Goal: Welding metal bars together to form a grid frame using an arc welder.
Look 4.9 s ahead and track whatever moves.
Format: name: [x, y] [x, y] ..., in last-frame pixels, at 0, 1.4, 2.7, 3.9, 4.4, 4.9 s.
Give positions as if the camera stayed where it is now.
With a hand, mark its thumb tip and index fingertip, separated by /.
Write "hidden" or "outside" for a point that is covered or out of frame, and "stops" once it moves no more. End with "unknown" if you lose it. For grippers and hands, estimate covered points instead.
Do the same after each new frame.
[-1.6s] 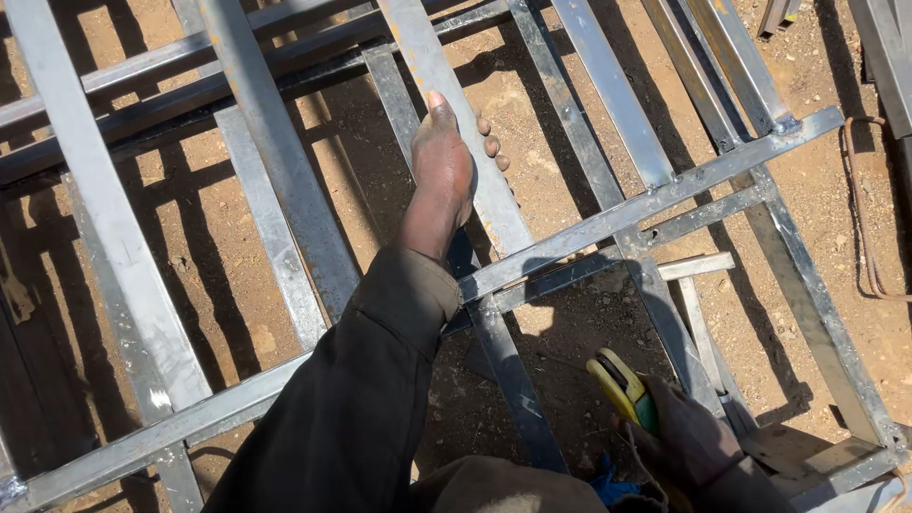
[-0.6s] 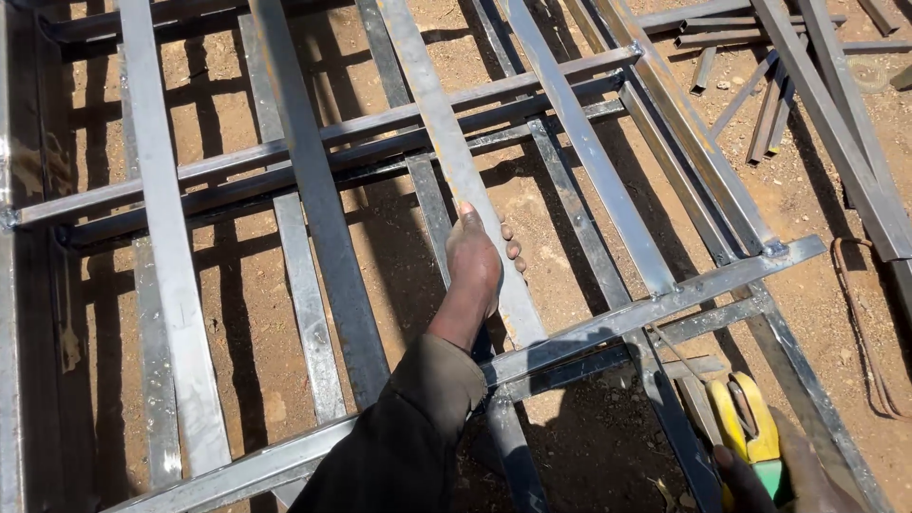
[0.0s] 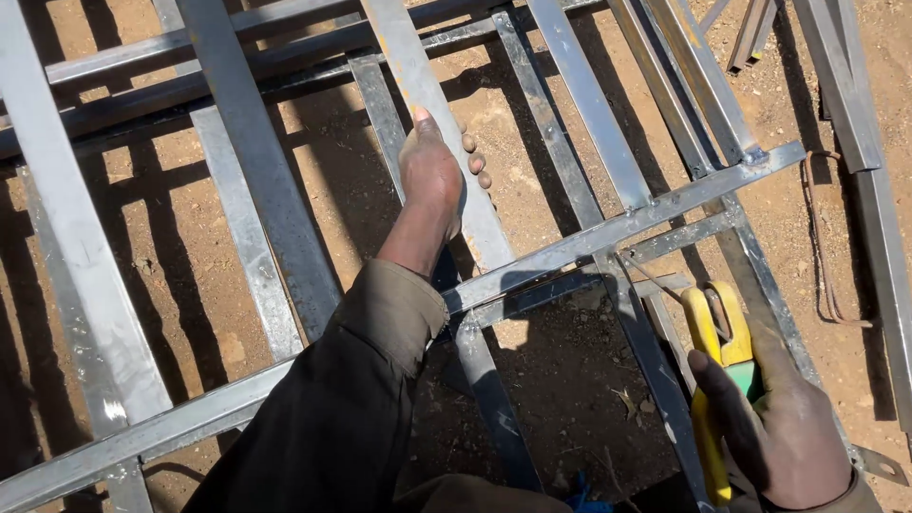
yellow and green electrode holder with welding rod: [730, 370] [682, 396] [659, 409] [635, 454] [564, 458] [525, 450]
left hand: [418, 113]/[462, 128] [423, 109]/[469, 129] [423, 110]/[472, 130] [245, 147]/[298, 164] [255, 143]/[312, 168] [256, 142]/[314, 172]
right hand: [701, 360]/[726, 316] [645, 395]/[665, 328] [624, 415]/[642, 329] [593, 459]/[610, 366] [527, 477]/[540, 374] [490, 472]/[501, 375]

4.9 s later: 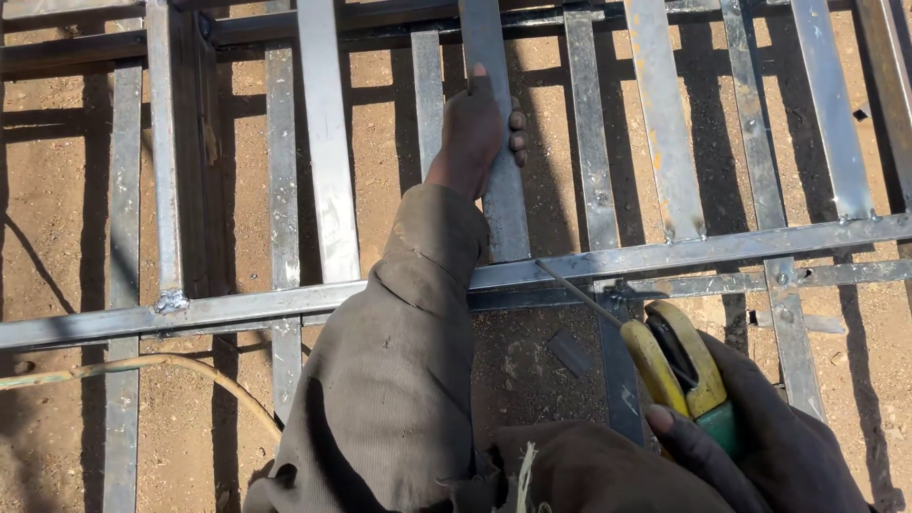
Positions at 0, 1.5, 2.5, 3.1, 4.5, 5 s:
yellow and green electrode holder with welding rod: [695, 406] [682, 387] [656, 375] [570, 325] [492, 346] [488, 344]
left hand: [475, 63]/[516, 103] [473, 65]/[512, 97] [477, 63]/[525, 108] [295, 128]/[294, 162] [332, 86]/[369, 125] [332, 87]/[373, 124]
right hand: [655, 416]/[675, 333] [645, 401]/[675, 311] [628, 383]/[654, 289] [527, 329]/[530, 257] [459, 367]/[473, 277] [454, 367]/[464, 281]

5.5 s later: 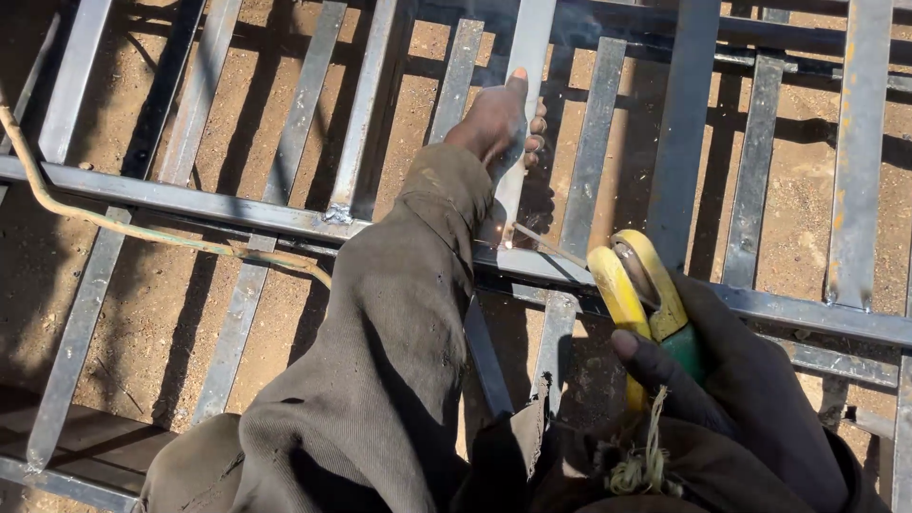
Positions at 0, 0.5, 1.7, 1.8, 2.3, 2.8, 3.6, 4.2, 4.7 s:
yellow and green electrode holder with welding rod: [658, 331] [615, 327] [639, 331] [641, 332] [700, 366] [712, 387] [662, 351] [670, 351] [658, 354]
right hand: [620, 337]/[644, 271] [583, 334]/[589, 249] [607, 336]/[609, 283] [608, 339]/[614, 276] [645, 346]/[664, 269] [658, 366]/[653, 303] [627, 357]/[635, 292] [645, 361]/[665, 281] [625, 361]/[638, 285]

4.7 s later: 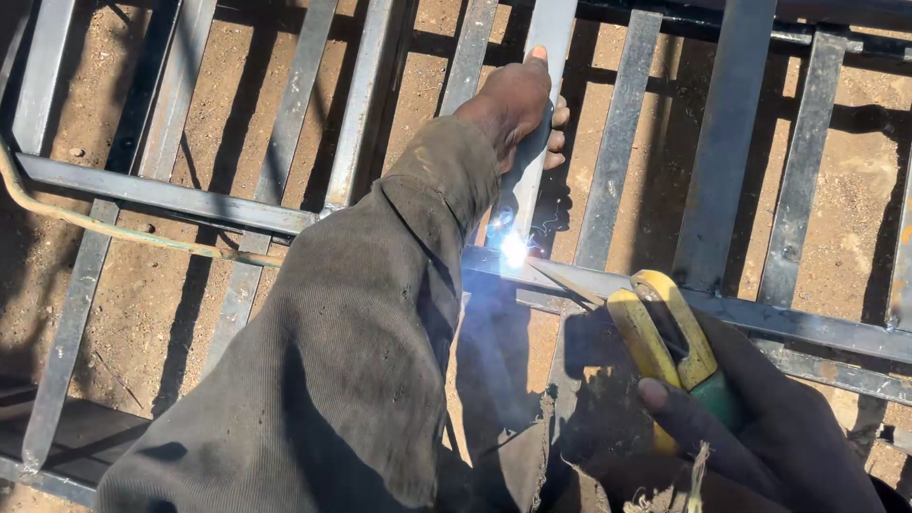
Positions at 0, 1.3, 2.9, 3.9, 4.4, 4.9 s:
yellow and green electrode holder with welding rod: [687, 382] [701, 392] [687, 378] [650, 352] [655, 345] [640, 346]
left hand: [535, 45]/[560, 101] [540, 46]/[563, 108] [547, 53]/[539, 80] [557, 37]/[574, 67] [554, 45]/[561, 53] [553, 40]/[522, 70]
right hand: [649, 390]/[666, 300] [636, 409]/[641, 308] [843, 316]/[869, 221] [613, 357]/[634, 282] [611, 351]/[623, 279] [601, 351]/[608, 273]

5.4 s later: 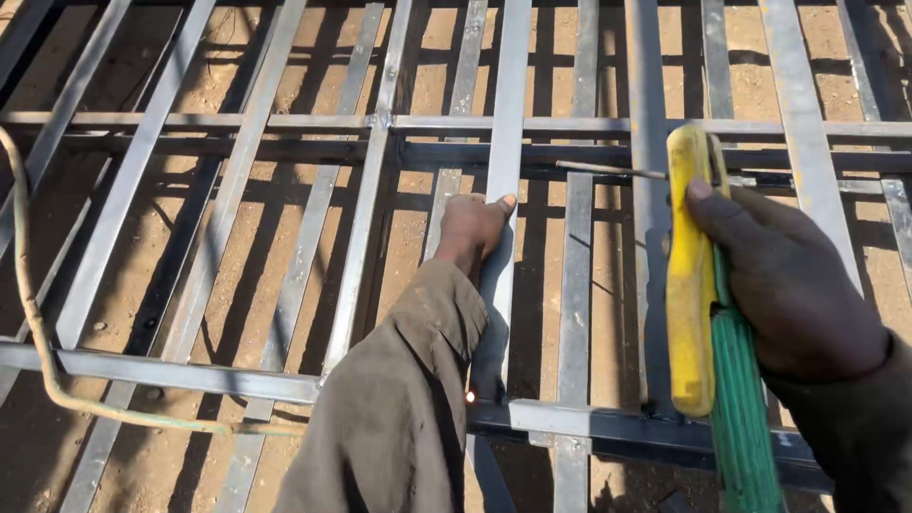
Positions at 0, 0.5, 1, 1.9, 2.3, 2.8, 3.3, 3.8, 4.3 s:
yellow and green electrode holder with welding rod: [712, 306] hidden hidden [615, 206] [615, 208] [618, 197] [615, 208] [603, 214] [602, 218]
left hand: [508, 201]/[492, 221] [504, 190]/[515, 211] [496, 182]/[507, 214] [503, 182]/[507, 225] [513, 178]/[512, 221] [489, 190]/[501, 214] [495, 179]/[506, 217] stops

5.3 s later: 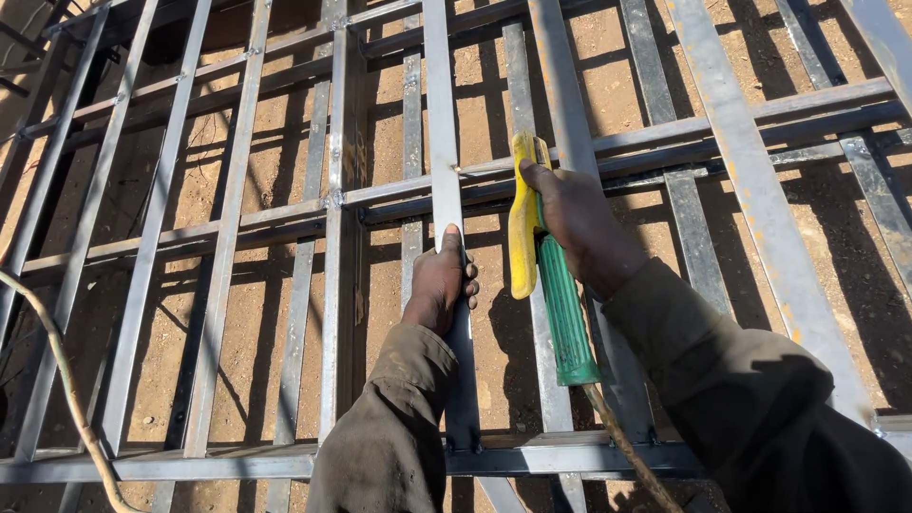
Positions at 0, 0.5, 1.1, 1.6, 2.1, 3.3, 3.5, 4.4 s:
yellow and green electrode holder with welding rod: [546, 256] [545, 258] [713, 168] [851, 217] [598, 219] [555, 234] [549, 240] [548, 241]
left hand: [454, 227]/[472, 259] [453, 226]/[471, 259] [448, 220]/[461, 255] [462, 248]/[434, 252] [462, 245]/[430, 243] [461, 244]/[450, 251] [464, 245]/[453, 253] [469, 245]/[458, 252]
right hand: [521, 161]/[520, 184] [517, 164]/[516, 188] [716, 111]/[687, 123] [786, 242]/[792, 158] [555, 226]/[589, 142] [512, 235]/[557, 172] [511, 240]/[551, 178] [507, 241]/[549, 177]

